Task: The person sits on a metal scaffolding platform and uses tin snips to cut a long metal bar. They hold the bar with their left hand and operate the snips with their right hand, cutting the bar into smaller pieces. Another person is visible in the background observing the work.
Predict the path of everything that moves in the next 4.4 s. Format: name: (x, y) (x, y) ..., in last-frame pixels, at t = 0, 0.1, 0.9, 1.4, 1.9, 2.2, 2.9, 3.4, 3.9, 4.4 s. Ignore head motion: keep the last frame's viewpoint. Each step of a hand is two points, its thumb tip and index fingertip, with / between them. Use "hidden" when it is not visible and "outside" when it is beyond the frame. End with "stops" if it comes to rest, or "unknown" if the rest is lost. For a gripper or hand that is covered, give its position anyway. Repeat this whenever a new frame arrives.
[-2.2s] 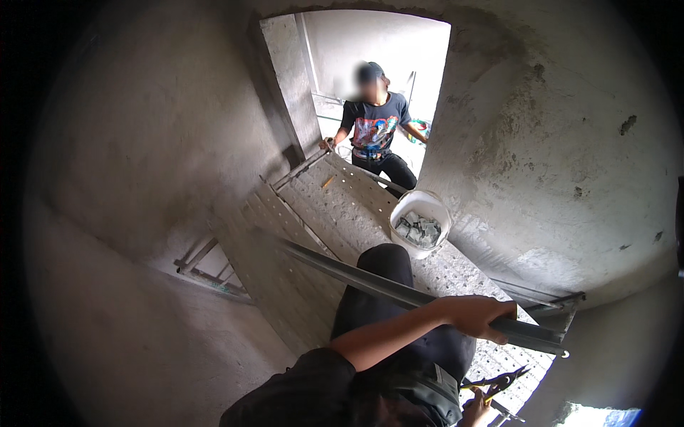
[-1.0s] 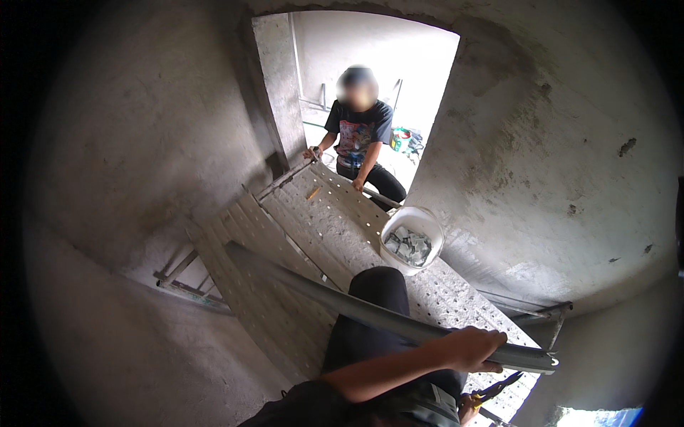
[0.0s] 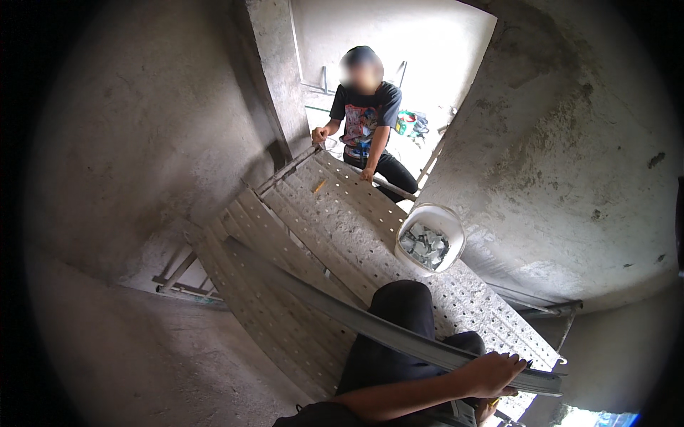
long grey metal bar: (387, 332) (386, 332) (383, 330) (384, 329) (385, 331) (382, 329) (464, 356) (475, 362) (484, 359) (425, 340)
yellow-handled tin snips: (492, 405) (492, 404) (492, 402) (493, 401) (492, 400) (492, 397) (525, 401) (529, 397) (528, 390) (524, 386)
left hand: (512, 393)/(520, 364) (513, 392)/(520, 363) (511, 390)/(518, 362) (511, 389)/(517, 360) (511, 389)/(518, 359) (509, 388)/(514, 360) (508, 387)/(511, 363) (507, 385)/(511, 363) (511, 378)/(511, 359) (516, 375)/(503, 359)
right hand: (479, 386)/(482, 384) (479, 385)/(481, 383) (479, 384)/(481, 382) (479, 381)/(481, 380) (481, 381)/(483, 379) (482, 386)/(483, 384) (509, 412)/(512, 407) (513, 414)/(523, 402) (512, 407)/(523, 396) (508, 398)/(511, 400)

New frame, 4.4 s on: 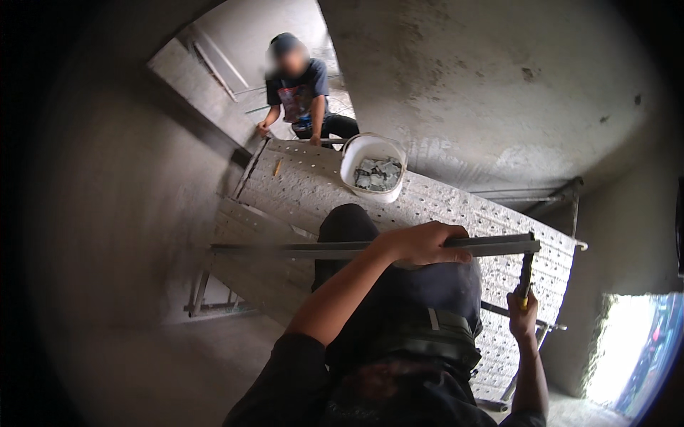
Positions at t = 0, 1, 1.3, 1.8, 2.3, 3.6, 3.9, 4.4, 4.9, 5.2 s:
long grey metal bar: (358, 250) (333, 219) (324, 168) (329, 181) (333, 192) (327, 196) (326, 200) (313, 220) (328, 245) (328, 248)
yellow-handled tin snips: (525, 280) (529, 285) (517, 276) (506, 275) (504, 280) (484, 276) (477, 275) (457, 273) (440, 274) (437, 272)
left hand: (473, 262)/(465, 251) (465, 234)/(455, 220) (444, 200)/(435, 177) (435, 232)/(439, 201) (438, 251)/(445, 217) (426, 326)/(451, 294) (422, 326)/(447, 293) (411, 323)/(431, 289) (400, 321)/(419, 288) (400, 318)/(418, 287)
right hand: (511, 297)/(516, 298) (512, 306)/(515, 311) (503, 302)/(507, 303) (495, 304)/(501, 303) (494, 305)/(499, 303) (487, 335)/(476, 320) (472, 337)/(462, 320) (454, 337)/(443, 319) (442, 340)/(430, 319) (442, 339)/(431, 316)

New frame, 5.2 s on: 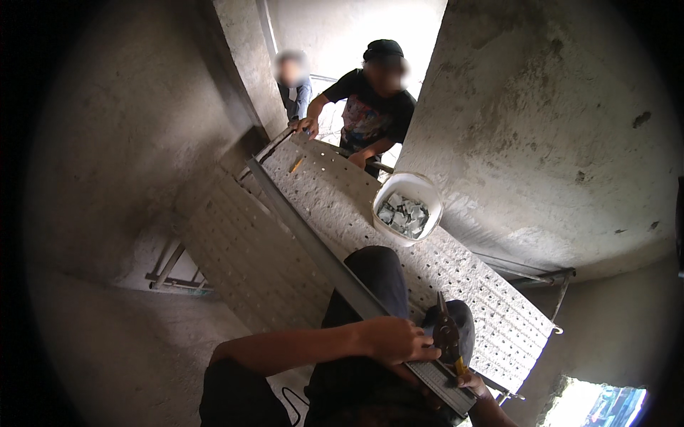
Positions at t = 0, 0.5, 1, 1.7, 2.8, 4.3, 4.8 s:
long grey metal bar: (347, 283) (339, 277) (336, 273) (373, 187) (362, 216) (403, 190) (379, 254)
yellow-handled tin snips: (448, 335) (460, 343) (458, 345) (486, 364) (481, 377) (494, 332) (477, 344)
left hand: (414, 378)/(437, 351) (421, 366)/(435, 326) (334, 264)/(340, 265) (411, 199)/(398, 191) (415, 234)/(416, 254) (444, 231)/(401, 202) (407, 265)/(364, 251)
right hand: (440, 398)/(428, 373) (458, 393)/(447, 370) (454, 398)/(447, 379) (462, 401)/(459, 380) (476, 419)/(467, 390) (483, 386)/(476, 362) (477, 407)/(469, 386)

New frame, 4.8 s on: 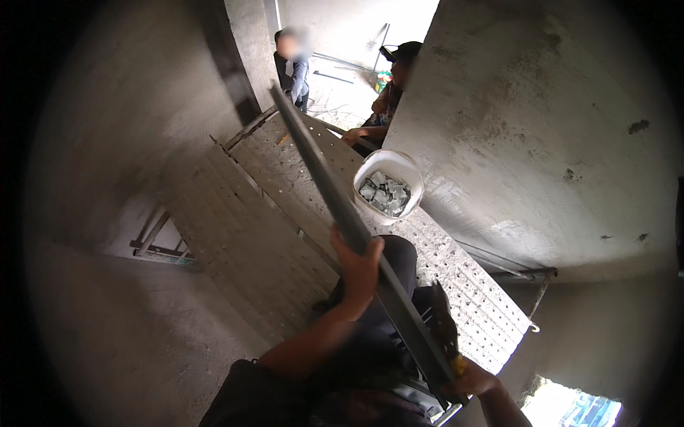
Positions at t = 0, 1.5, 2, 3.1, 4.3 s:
long grey metal bar: (351, 226) (323, 231) (322, 230) (323, 232) (317, 226)
yellow-handled tin snips: (446, 329) (427, 345) (423, 339) (425, 337) (432, 337)
left hand: (378, 239)/(337, 222) (345, 235)/(338, 233) (346, 238)/(338, 231) stops
right hand: (441, 394)/(434, 372) (426, 380)/(437, 371) (417, 372)/(430, 369) (422, 361)/(436, 364) (450, 367)/(450, 343)

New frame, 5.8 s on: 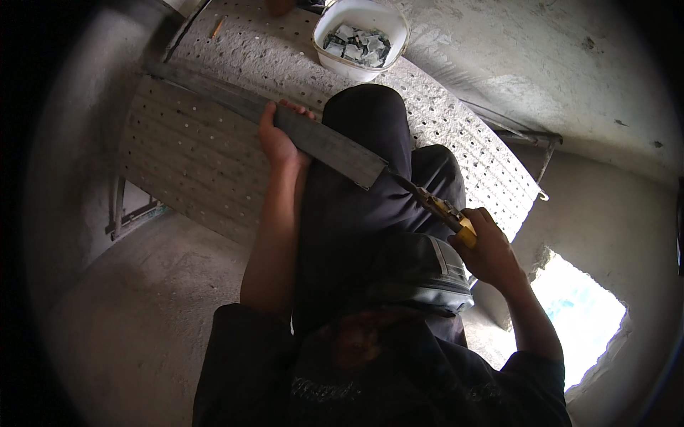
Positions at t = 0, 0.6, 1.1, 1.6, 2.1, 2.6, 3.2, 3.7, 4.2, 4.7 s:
yellow-handled tin snips: (436, 206) (465, 179) (440, 202) (440, 203) (441, 205) (471, 118) (442, 184) (463, 155) (475, 184) (413, 155)
right hand: (455, 240)/(464, 215) (471, 220)/(483, 208) (462, 234)/(471, 207) (460, 234)/(470, 209) (464, 239)/(472, 216) (483, 173)/(496, 146) (472, 215)/(477, 177) (463, 203)/(469, 189) (483, 236)/(484, 223) (405, 193)/(413, 170)

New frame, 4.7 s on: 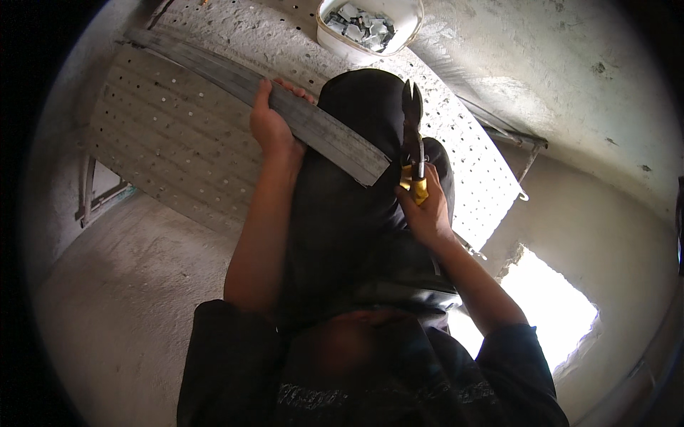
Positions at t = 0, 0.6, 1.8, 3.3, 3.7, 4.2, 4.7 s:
long grey metal bar: (254, 86) (249, 84) (253, 84) (209, 55) (153, 125) (156, 174) (239, 20)
yellow-handled tin snips: (413, 149) (419, 175) (425, 201) (458, 175) (425, 79) outside outside
left hand: (266, 80)/(281, 81) (267, 82)/(285, 81) (264, 78)/(280, 76) (228, 45)/(242, 38) (159, 109)/(175, 101) (173, 176)/(196, 149) (455, 150)/(450, 143)
right hand: (401, 189)/(410, 166) (394, 226)/(408, 187) (437, 248)/(448, 241) (458, 197)/(459, 202) (424, 125)/(432, 103) (317, 58)/(313, 41) (472, 165)/outside

